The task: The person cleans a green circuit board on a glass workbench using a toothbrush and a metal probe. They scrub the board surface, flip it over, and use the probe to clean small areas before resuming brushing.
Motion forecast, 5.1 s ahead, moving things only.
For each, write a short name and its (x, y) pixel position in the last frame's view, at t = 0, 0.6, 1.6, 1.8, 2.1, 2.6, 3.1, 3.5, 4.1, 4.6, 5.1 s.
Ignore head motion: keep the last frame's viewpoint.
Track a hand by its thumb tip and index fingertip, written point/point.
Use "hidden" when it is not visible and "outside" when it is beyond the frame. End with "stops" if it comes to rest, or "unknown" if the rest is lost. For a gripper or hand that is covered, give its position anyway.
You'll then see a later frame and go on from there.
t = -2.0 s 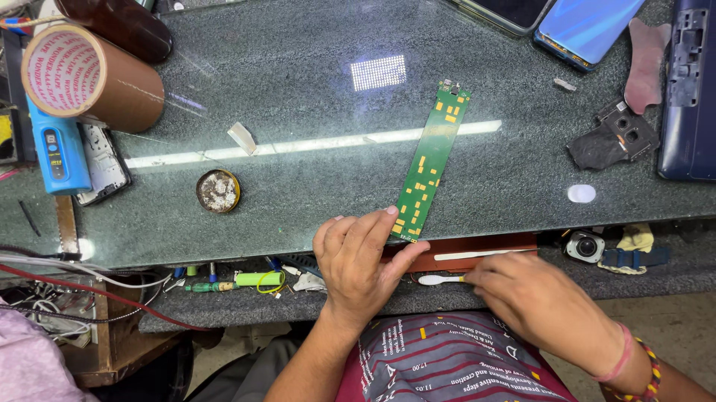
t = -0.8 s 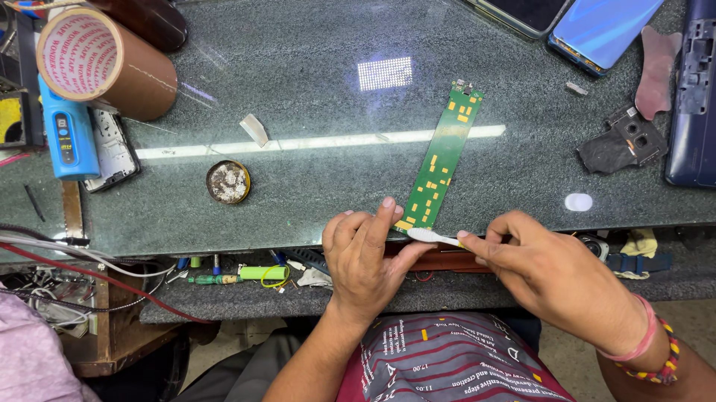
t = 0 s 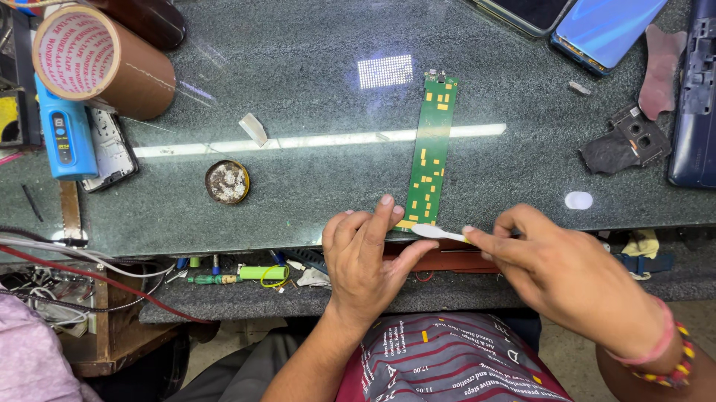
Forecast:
green circuit board: (431, 154) (428, 179) (424, 188) (427, 189) (427, 189) (435, 178) (441, 171) (444, 184) (446, 179) stops
white and yellow toothbrush: (472, 240) (491, 203) (487, 161) (476, 177) (475, 172) (544, 164) (512, 184) (488, 197) (499, 164) (483, 198) (492, 168)
left hand: (433, 243)/(386, 196) (447, 269)/(410, 231) (433, 245)/(420, 231) (431, 246)/(418, 232) (430, 249)/(419, 228) (405, 235)/(411, 206) (425, 233)/(414, 207) (443, 275)/(419, 230) stops
right hand: (493, 264)/(456, 229) (507, 227)/(492, 198) (497, 187)/(473, 168) (492, 189)/(465, 171) (492, 191)/(472, 168) (545, 186)/(541, 151) (525, 204)/(512, 172) (516, 215)/(481, 189) (513, 193)/(478, 166) (520, 213)/(477, 189) (513, 195)/(478, 173)

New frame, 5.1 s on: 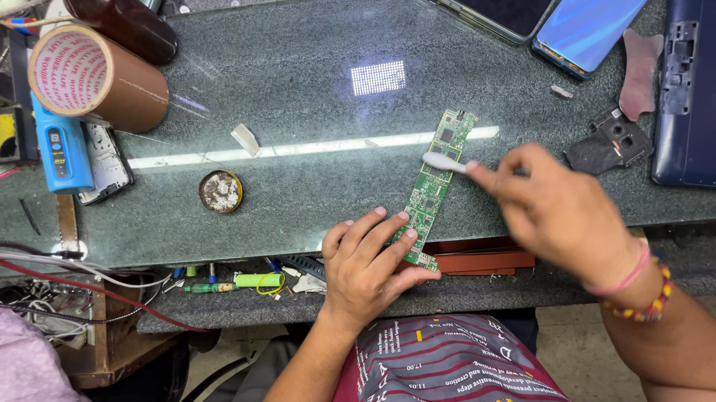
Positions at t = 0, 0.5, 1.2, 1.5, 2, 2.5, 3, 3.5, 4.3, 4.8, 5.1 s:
white and yellow toothbrush: (479, 174) (465, 210) (472, 191) (471, 193) (466, 219) (480, 175) (462, 223) (481, 181) (471, 212) (460, 232) (458, 214)
right hand: (500, 200)/(466, 179) (497, 218)/(457, 198) (495, 212)/(461, 193) (493, 214)/(460, 196) (495, 226)/(456, 203) (504, 207)/(464, 180) (487, 231)/(452, 205) (503, 214)/(468, 189) (495, 233)/(452, 202) (496, 237)/(448, 214) (492, 233)/(447, 204)

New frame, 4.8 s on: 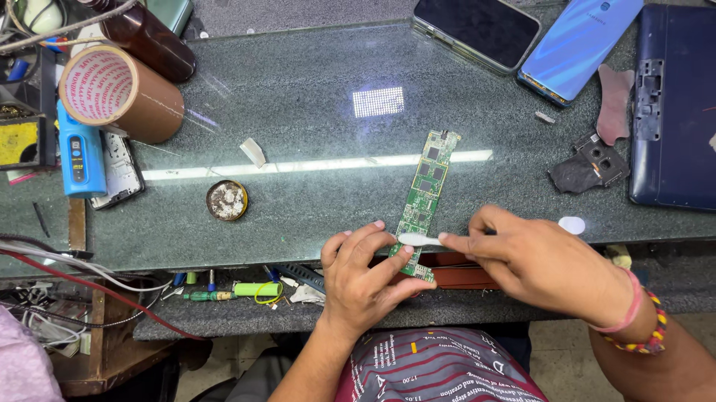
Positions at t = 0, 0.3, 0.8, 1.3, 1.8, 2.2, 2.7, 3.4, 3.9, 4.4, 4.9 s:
white and yellow toothbrush: (454, 243) (452, 226) (468, 202) (460, 231) (465, 211) (458, 235) (468, 205) (454, 232) (467, 201) (455, 240) (458, 281)
right hand: (488, 248)/(443, 226) (484, 244)/(442, 217) (486, 229)/(453, 211) (488, 238)/(447, 217) (487, 235)/(449, 210) (489, 245)/(446, 219) (495, 233)/(453, 209) (484, 249)/(440, 223) (492, 230)/(452, 209) (480, 253)/(446, 230) (449, 298)/(444, 254)

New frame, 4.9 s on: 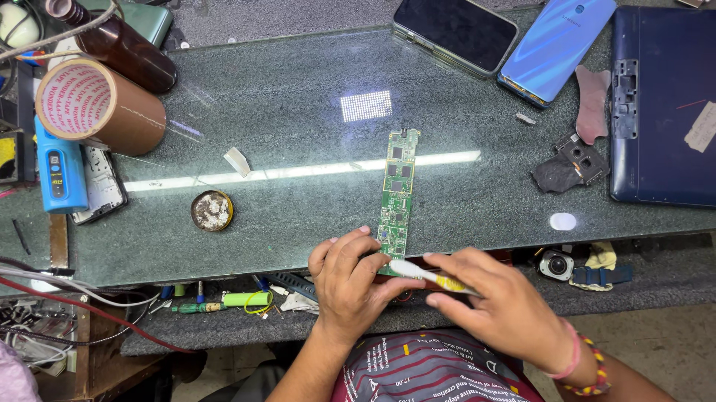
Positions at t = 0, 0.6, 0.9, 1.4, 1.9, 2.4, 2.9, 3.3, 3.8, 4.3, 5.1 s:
green circuit board: (396, 203) (422, 220) (405, 218) (412, 223) stops
white and yellow toothbrush: (445, 283) (455, 276) (472, 261) (486, 241) (452, 246) (444, 244) (463, 256) (465, 256) (448, 243) (460, 241) (459, 250)
left hand: (420, 281)/(385, 257) (423, 294)/(413, 276) (435, 300)/(420, 280) (426, 252)/(373, 190) (432, 256)/(368, 178) stops
right hand: (437, 300)/(431, 257) (445, 292)/(439, 267) (462, 273)/(457, 248) (495, 269)/(485, 228) (483, 276)/(452, 236) (478, 273)/(449, 237) (485, 275)/(454, 242) (480, 276)/(451, 241) (475, 266)/(451, 236) (491, 271)/(458, 230) (484, 273)/(454, 234)

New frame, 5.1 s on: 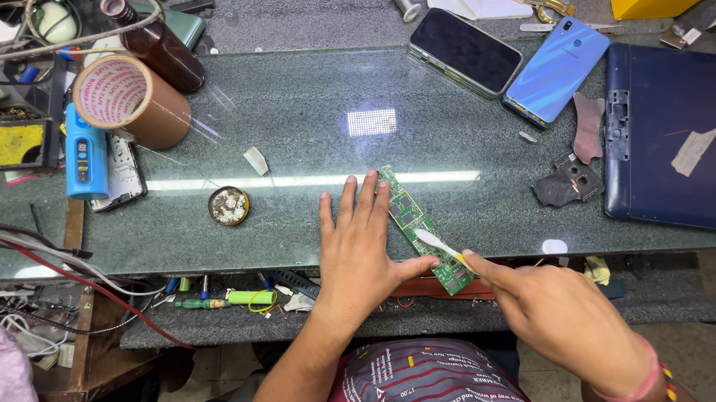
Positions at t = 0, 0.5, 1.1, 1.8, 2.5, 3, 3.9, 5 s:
green circuit board: (420, 229) (418, 231) (422, 233) (420, 252) (416, 248) (398, 242) (390, 256) (383, 259)
white and yellow toothbrush: (462, 259) (438, 239) (452, 244) (462, 230) (440, 214) (466, 243) (444, 228) (460, 247)
left hand: (437, 265)/(381, 185) (437, 267)/(379, 182) (437, 271)/(371, 175) (426, 292)/(394, 198) (422, 287)/(392, 195) (415, 245)/(396, 198) (405, 262)/(403, 223) (397, 265)/(402, 226)
right hand: (485, 281)/(458, 244) (464, 267)/(439, 231) (474, 266)/(448, 231) (484, 259)/(462, 223) (463, 243)/(438, 214) (488, 271)/(463, 235) (467, 256)/(442, 225) (478, 273)/(451, 234)

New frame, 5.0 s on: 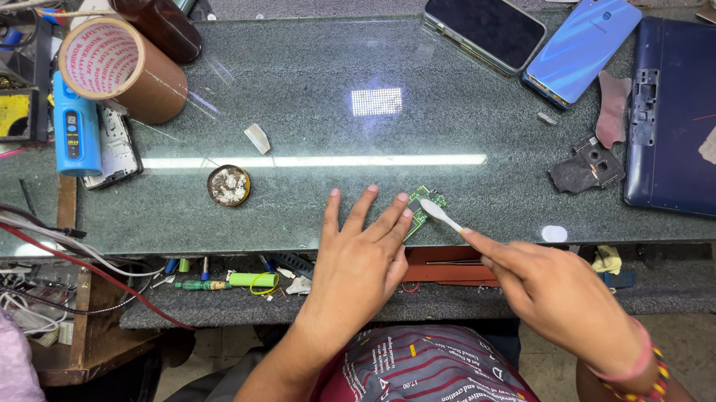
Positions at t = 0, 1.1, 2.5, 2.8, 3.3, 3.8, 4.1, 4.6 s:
green circuit board: (386, 246) (384, 247) (377, 239) (382, 223) (385, 219) (411, 204) stops
white and yellow toothbrush: (467, 234) (463, 236) (479, 224) (476, 229) (469, 231) (454, 224) (449, 226) (437, 246)
left hand: (400, 252)/(407, 212) (385, 253)/(406, 210) (395, 244)/(407, 199) (407, 235)/(409, 181) (333, 278)/(346, 244) (367, 258)/(377, 237) (361, 257)/(376, 237) (355, 259)/(375, 237)
right hand: (484, 262)/(457, 221) (481, 265)/(458, 226) (485, 254)/(485, 220) (482, 258)/(480, 226) (482, 256)/(475, 224) (465, 259)/(451, 225) (458, 264)/(441, 228) (460, 270)/(439, 234)

